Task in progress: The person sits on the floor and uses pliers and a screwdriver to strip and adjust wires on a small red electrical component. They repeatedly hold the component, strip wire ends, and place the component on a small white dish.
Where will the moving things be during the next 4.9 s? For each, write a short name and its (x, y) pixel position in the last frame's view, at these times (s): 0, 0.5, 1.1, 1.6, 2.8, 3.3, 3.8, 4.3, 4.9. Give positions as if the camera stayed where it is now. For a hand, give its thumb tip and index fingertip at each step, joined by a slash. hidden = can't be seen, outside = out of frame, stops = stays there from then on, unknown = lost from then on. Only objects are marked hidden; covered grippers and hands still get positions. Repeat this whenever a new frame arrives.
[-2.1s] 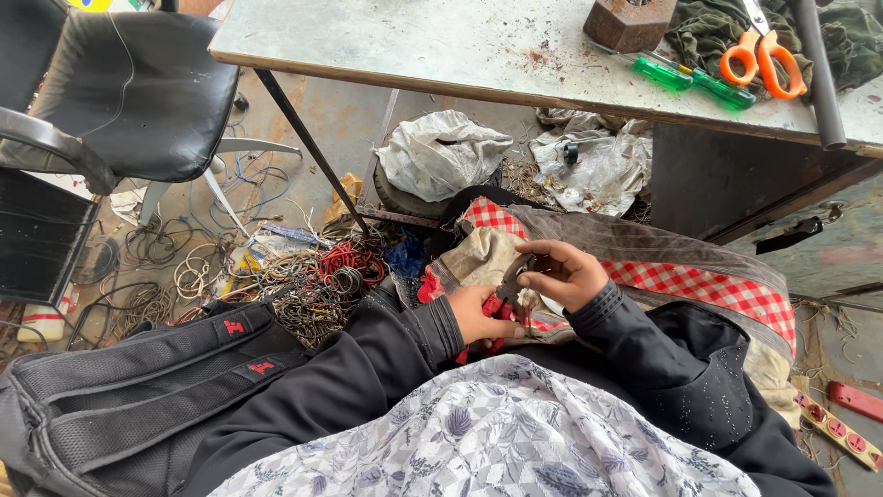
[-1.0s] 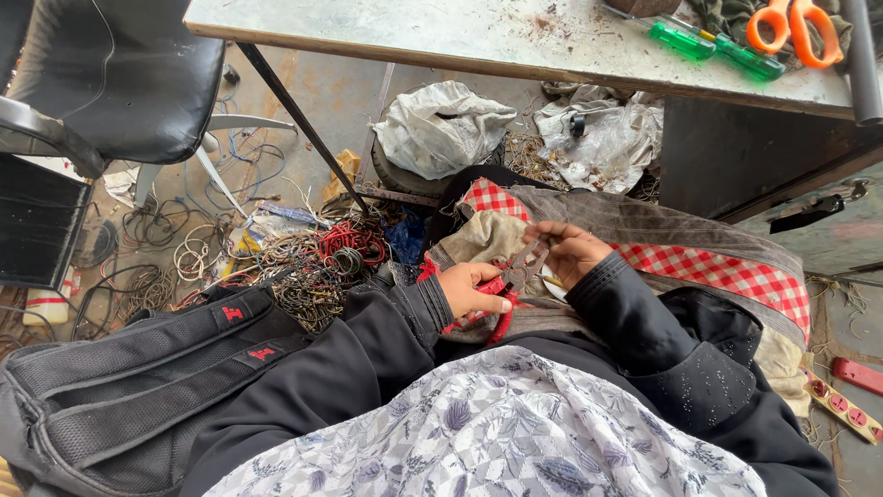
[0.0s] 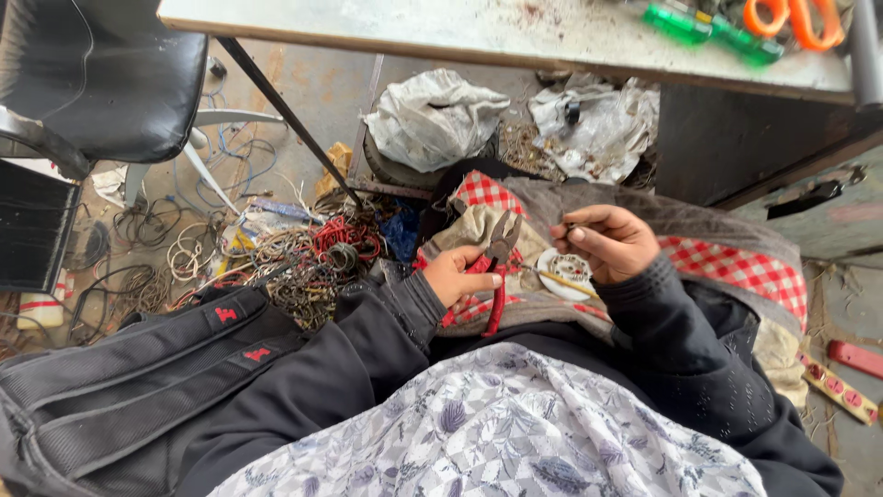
red-handled cutting pliers: (495, 265) (488, 260) (491, 231) (487, 243) (499, 266) (510, 271) (516, 283) (515, 288) (488, 260)
small red electrical component with wires: hidden outside (595, 106) (526, 239) (552, 244) (545, 260) (546, 267) (546, 265) (511, 214)
left hand: (498, 280)/(500, 267) (496, 267)/(496, 257) (494, 249)/(496, 238) (491, 258)/(500, 245) (505, 280)/(506, 254) (510, 294)/(510, 261) (521, 312)/(526, 277) (536, 317)/(532, 305) (515, 285)/(503, 274)
right hand: (577, 222)/(569, 207) outside (548, 193)/(544, 183) (543, 243)/(535, 233) (564, 232)/(552, 220) (563, 249)/(554, 242) (567, 257)/(555, 245) (553, 265)/(562, 228) (590, 269)/(600, 216)

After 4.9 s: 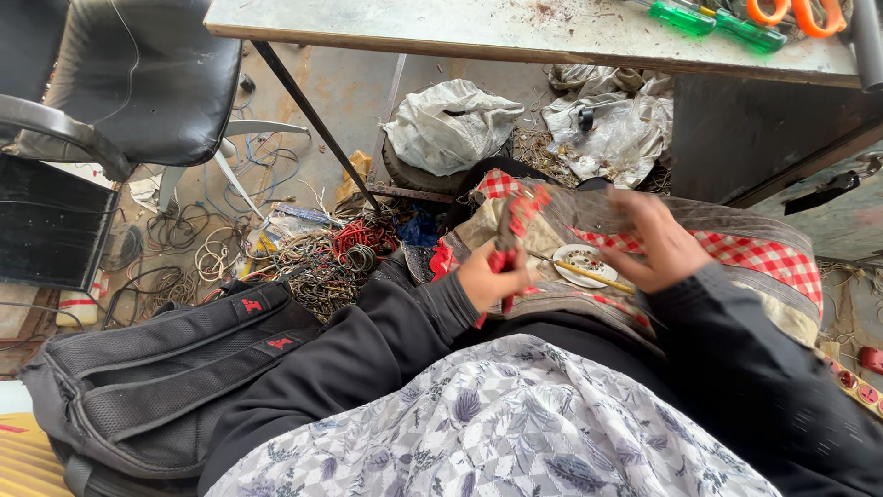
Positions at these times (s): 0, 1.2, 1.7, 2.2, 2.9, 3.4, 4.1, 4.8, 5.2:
red-handled cutting pliers: (504, 254) (481, 236) (467, 230) (462, 225) stops
long yellow screwdriver with green handle: (614, 284) (676, 244) (787, 279) (664, 255) (619, 269) (617, 271) (614, 280) stops
small red electrical component with wires: (526, 207) (500, 195) (484, 180) (478, 176) (478, 179) (482, 181) stops
left hand: (530, 277)/(519, 268) (512, 261)/(496, 255) (499, 244)/(487, 237) stops
right hand: (606, 261)/(615, 208) (706, 300)/(705, 275) (725, 342)/(719, 289) (714, 348)/(711, 305) (691, 353)/(680, 312) (688, 349)/(678, 308) (695, 361)/(678, 323) (694, 354)/(684, 308) (697, 355)/(682, 311)

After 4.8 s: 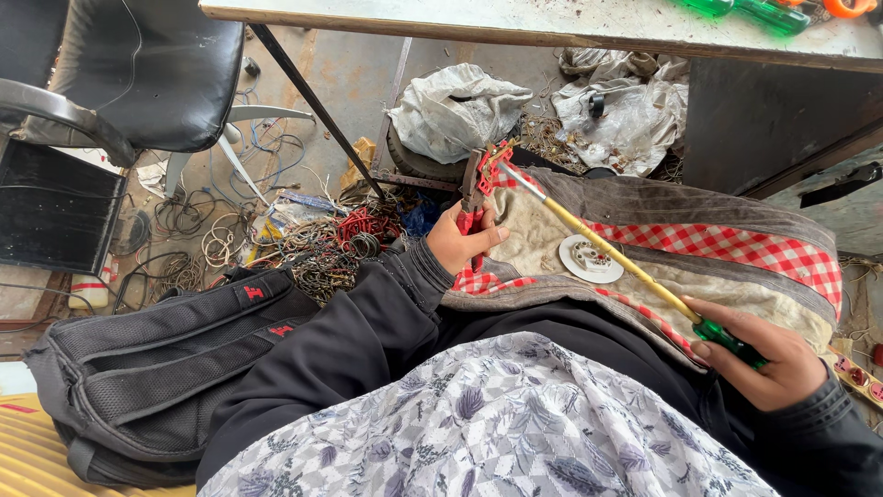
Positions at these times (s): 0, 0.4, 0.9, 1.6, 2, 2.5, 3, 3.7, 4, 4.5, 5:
red-handled cutting pliers: (469, 211) (471, 211) (474, 213) (475, 215) (480, 218) (486, 230) (486, 245) (477, 235) stops
long yellow screwdriver with green handle: (631, 268) (628, 272) (629, 276) (632, 273) (643, 275) (651, 280) (650, 295) (629, 291) (632, 289) stops
small red electrical component with wires: (493, 164) (495, 166) (499, 170) (501, 171) (509, 185) (516, 194) (509, 220) (506, 205) stops
left hand: (504, 234)/(490, 225) (505, 234)/(489, 226) (507, 237)/(491, 227) (506, 239)/(492, 226) (507, 248)/(496, 230) (510, 261)/(495, 247) (496, 274)/(485, 263) (497, 265)/(485, 253) stops
right hand: (704, 351)/(696, 304) (707, 353)/(694, 307) (704, 352)/(691, 310) (710, 351)/(696, 307) (722, 346)/(707, 308) (729, 340)/(711, 311) (722, 357)/(710, 323) (711, 351)/(693, 332) (713, 351)/(696, 330) (715, 354)/(698, 331) (719, 355)/(703, 333)

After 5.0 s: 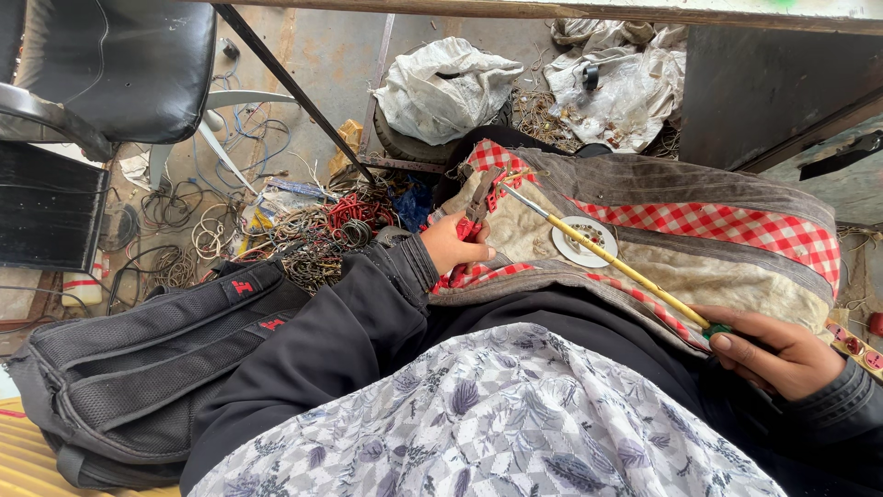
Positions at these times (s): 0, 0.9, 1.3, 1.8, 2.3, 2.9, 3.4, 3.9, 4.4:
red-handled cutting pliers: (470, 224) (476, 237) (475, 256) (474, 258) (479, 258) (481, 260) (487, 258) stops
long yellow screwdriver with green handle: (633, 273) (631, 282) (619, 290) (631, 291) (654, 274) (652, 248) (665, 294) (652, 301) (646, 301)
small red electrical component with wires: (498, 191) (502, 207) (499, 229) (500, 229) (502, 232) (507, 235) (515, 240) stops
left hand: (492, 255)/(480, 241) (489, 271)/(479, 256) (489, 287)/(481, 278) (491, 286)/(484, 277) (492, 287)/(484, 283) (497, 287)/(492, 288) stops
right hand: (718, 337)/(701, 315) (717, 337)/(698, 322) (694, 342)/(679, 321) (703, 332)/(683, 319) (714, 287)/(700, 285) (734, 287)/(700, 252) (752, 352)/(739, 307) (724, 363)/(714, 319) (719, 362)/(711, 323)

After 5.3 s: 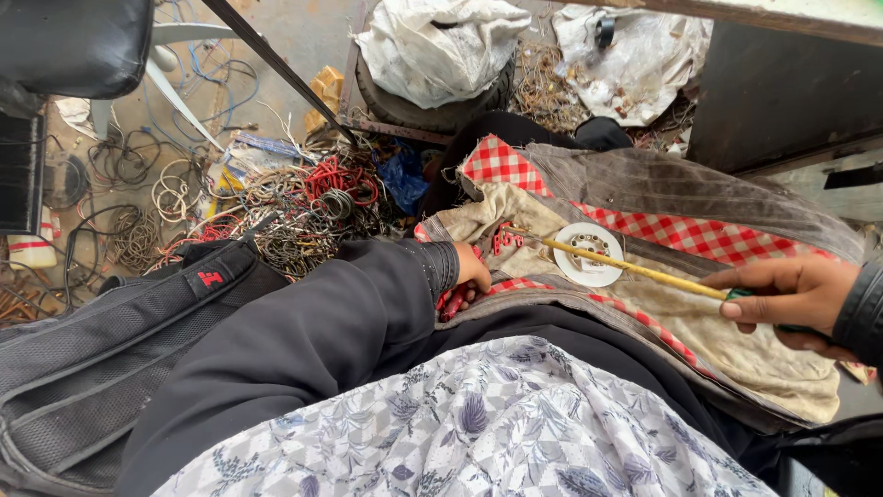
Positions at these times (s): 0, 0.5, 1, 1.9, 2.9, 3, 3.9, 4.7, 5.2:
long yellow screwdriver with green handle: (662, 277) (650, 271) (638, 276) (697, 288) (631, 316) (635, 315) (634, 321) (636, 315) (649, 279)
right hand: (721, 309)/(706, 284) (722, 317)/(689, 273) (696, 316)/(689, 289) (790, 389)/(794, 342) (701, 385)/(688, 352) (696, 388)/(691, 352) (693, 393)/(688, 355) (697, 386)/(691, 350) (723, 333)/(696, 290)

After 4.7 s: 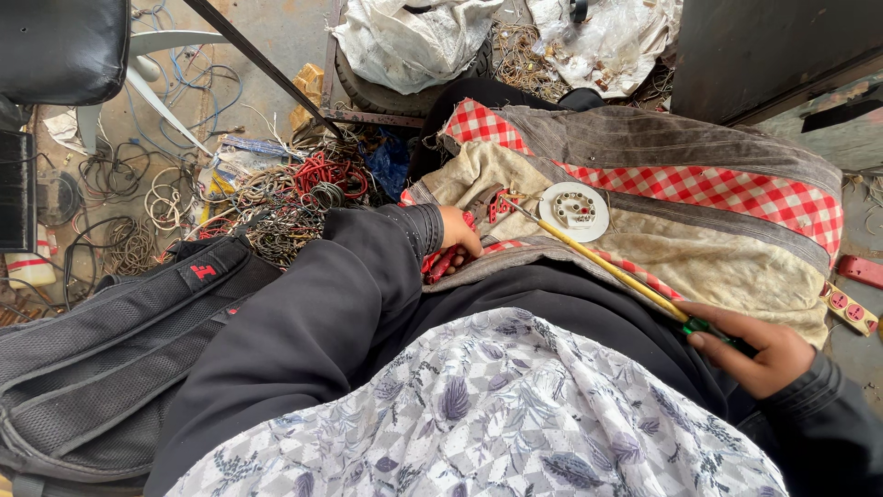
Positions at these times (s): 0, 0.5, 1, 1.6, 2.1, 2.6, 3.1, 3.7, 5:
red-handled cutting pliers: (466, 221) (464, 222) (468, 221) (478, 222) (472, 181) (461, 172) (464, 174) (475, 201) (473, 220)
long yellow screwdriver with green handle: (628, 279) (638, 240) (641, 233) (658, 275) (656, 274) (620, 275) (615, 276) (623, 278) (654, 231)
small red electrical component with wires: (499, 204) (496, 208) (501, 207) (513, 208) (509, 136) (488, 141) (488, 148) (496, 175) (491, 195)
left hand: (481, 253)/(466, 254) (479, 256)/(468, 257) (484, 254)/(473, 258) (491, 256)/(481, 257) (497, 214)/(490, 197) (495, 204)/(489, 183) (497, 208)/(492, 184) (491, 231)/(485, 216) (496, 245)/(488, 254)
right hand: (693, 344)/(685, 309) (715, 288)/(686, 247) (750, 274)/(698, 232) (741, 341)/(733, 304) (727, 384)/(706, 338) (709, 375)/(676, 339) (695, 373)/(668, 334) (712, 350)/(678, 327) (732, 284)/(706, 241)

